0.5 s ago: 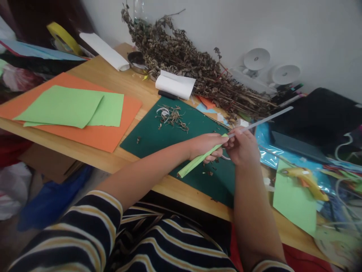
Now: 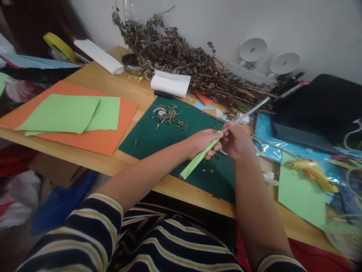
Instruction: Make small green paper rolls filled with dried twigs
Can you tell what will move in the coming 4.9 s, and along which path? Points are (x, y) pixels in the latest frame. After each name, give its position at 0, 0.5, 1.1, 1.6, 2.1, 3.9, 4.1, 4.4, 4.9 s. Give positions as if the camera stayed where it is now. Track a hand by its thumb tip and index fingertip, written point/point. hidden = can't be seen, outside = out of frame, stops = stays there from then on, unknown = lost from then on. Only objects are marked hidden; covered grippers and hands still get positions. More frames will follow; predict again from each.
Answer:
green paper roll: (198, 159) (194, 151) (190, 137) (193, 138) (192, 136) (195, 133) (195, 134) (190, 133) (214, 136)
translucent hot glue stick: (244, 116) (312, 103) (217, 153) (220, 155) stops
left hand: (223, 133)/(221, 137) (216, 121)/(219, 124) (184, 110)/(186, 113) (184, 110)/(186, 112) (182, 107)/(183, 110) unknown
right hand: (229, 123)/(227, 128) (284, 103)/(272, 113) (218, 158)/(219, 146) (201, 155)/(196, 147) (201, 154)/(196, 147) (202, 153)/(198, 147) (201, 152)/(199, 147) (202, 150)/(198, 145) (216, 147)/(214, 137)

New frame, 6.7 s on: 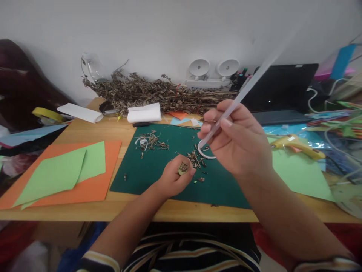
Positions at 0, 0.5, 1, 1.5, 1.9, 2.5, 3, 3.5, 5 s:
translucent hot glue stick: (249, 85) (242, 82) (240, 95) (245, 111) (244, 114) (244, 117) (239, 119) hidden (205, 179)
right hand: (222, 115)/(221, 106) (215, 105)/(215, 117) unknown

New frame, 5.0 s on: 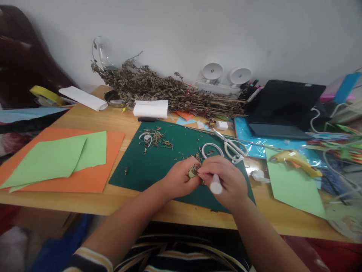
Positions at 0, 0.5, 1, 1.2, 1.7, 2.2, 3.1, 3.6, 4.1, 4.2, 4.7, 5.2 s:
translucent hot glue stick: (215, 184) (225, 196) (207, 201) (199, 202) (208, 199) (212, 200) (192, 206) (202, 208) (208, 211) (200, 212) (192, 211) (196, 201)
left hand: (201, 176)/(198, 175) (204, 175)/(199, 175) (208, 180)/(200, 176) (209, 181)/(198, 177) (204, 177)/(198, 177) (203, 176)/(198, 176) (202, 177)/(197, 177) (199, 173)/(199, 176) stops
right hand: (203, 173)/(200, 175) (203, 179)/(201, 173) (200, 180)/(198, 178) (200, 180)/(199, 181) (202, 181)/(203, 176) (203, 180)/(202, 174) (195, 182)/(192, 176) (203, 183)/(198, 172) (208, 186)/(202, 174) (206, 188)/(199, 176) (206, 183)/(197, 175) (211, 181)/(202, 167)

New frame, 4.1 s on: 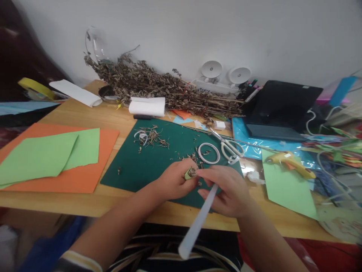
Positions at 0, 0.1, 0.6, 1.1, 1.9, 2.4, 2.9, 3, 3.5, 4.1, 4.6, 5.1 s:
green paper roll: (189, 174) (188, 174) (186, 173) (185, 172) (172, 150) (176, 156) (185, 165) (185, 166) (186, 168) (185, 171) (184, 166) (179, 165)
translucent hot glue stick: (201, 216) (193, 217) (185, 216) (190, 205) (236, 169) stops
left hand: (195, 176)/(194, 179) (195, 175)/(194, 178) (194, 174)/(193, 176) (195, 174)/(191, 176) (163, 142)/(166, 146) (198, 171)/(198, 149) (184, 168)/(197, 160) (183, 166)/(195, 164) (183, 161)/(183, 168) (181, 166)/(184, 171) (193, 173)/(193, 171) (187, 171)/(185, 170)
right hand: (202, 189)/(196, 176) (200, 191)/(193, 179) (200, 186)/(191, 178) (205, 184)/(196, 169) (188, 181)/(190, 153) (174, 167)/(178, 164) (174, 177)/(178, 169) (174, 178)/(179, 171) (177, 181)/(181, 174) (177, 184)/(177, 174) (187, 168)/(186, 156) (193, 160)/(193, 157)

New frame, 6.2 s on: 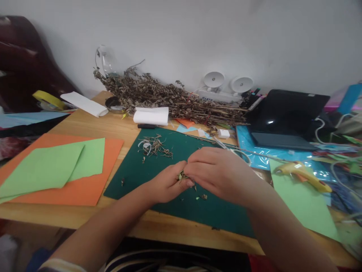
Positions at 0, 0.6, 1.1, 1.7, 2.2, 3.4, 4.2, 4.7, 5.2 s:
pinch of dried twig bits: (184, 175) (183, 173) (183, 170) (185, 169) (190, 169) hidden hidden hidden hidden
left hand: (192, 182)/(186, 184) (194, 183)/(190, 181) (191, 180)/(185, 179) (191, 180)/(186, 182) (191, 183)/(187, 183) (189, 182)/(190, 179) (191, 182)/(188, 180) (193, 183)/(189, 181) (190, 181)/(195, 176)
right hand: (192, 175)/(188, 178) (193, 173)/(187, 177) (188, 185)/(186, 182) (196, 178)/(186, 166) (190, 172)/(182, 170) (192, 179)/(187, 180) (194, 184)/(190, 179) (185, 187)/(187, 180) (182, 187)/(179, 187)

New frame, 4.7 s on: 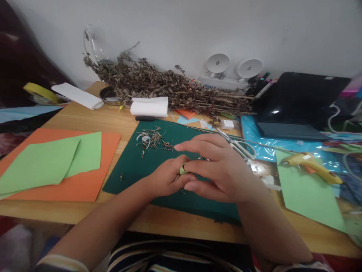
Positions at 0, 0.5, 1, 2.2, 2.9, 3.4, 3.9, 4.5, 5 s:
left hand: (194, 178)/(190, 176) (192, 176)/(196, 171) (201, 182)/(192, 172) (195, 177)/(187, 176) stops
right hand: (185, 185)/(188, 176) (182, 183)/(180, 183) (190, 164)/(186, 167) (195, 182)/(184, 171) (196, 182)/(186, 169) (202, 183)/(188, 169) (192, 177)/(187, 171) (188, 184)/(182, 173) (209, 157)/(208, 154)

